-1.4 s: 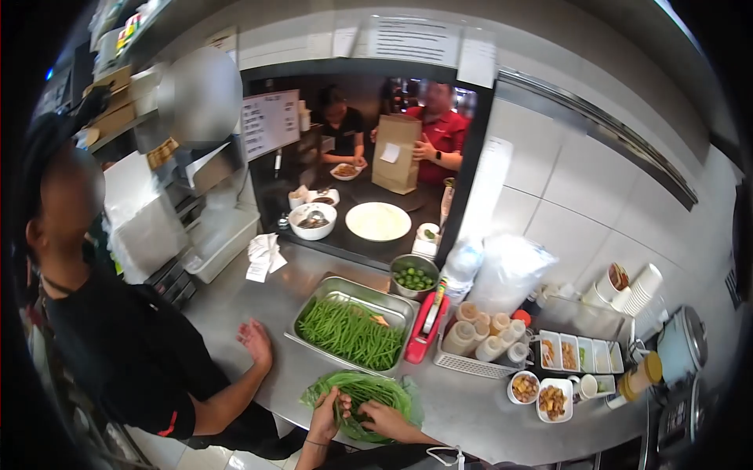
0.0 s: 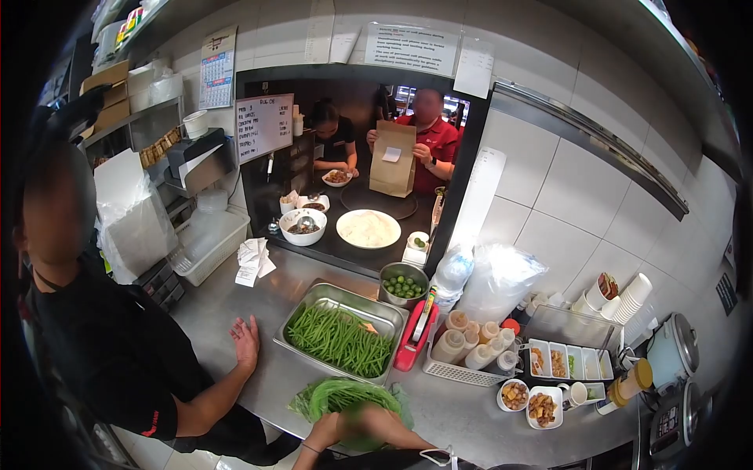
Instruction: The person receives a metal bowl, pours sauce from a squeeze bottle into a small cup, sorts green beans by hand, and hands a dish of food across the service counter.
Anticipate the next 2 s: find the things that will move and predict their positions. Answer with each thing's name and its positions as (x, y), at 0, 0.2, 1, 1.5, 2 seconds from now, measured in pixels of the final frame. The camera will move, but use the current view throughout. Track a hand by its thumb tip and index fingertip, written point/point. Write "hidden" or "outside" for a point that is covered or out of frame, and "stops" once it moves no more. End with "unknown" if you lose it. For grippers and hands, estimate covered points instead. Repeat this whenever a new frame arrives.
left hand: (357, 426)/(351, 421) (357, 419)/(349, 417) (355, 411)/(349, 406) (347, 402)/(352, 406) (328, 391)/(340, 402)

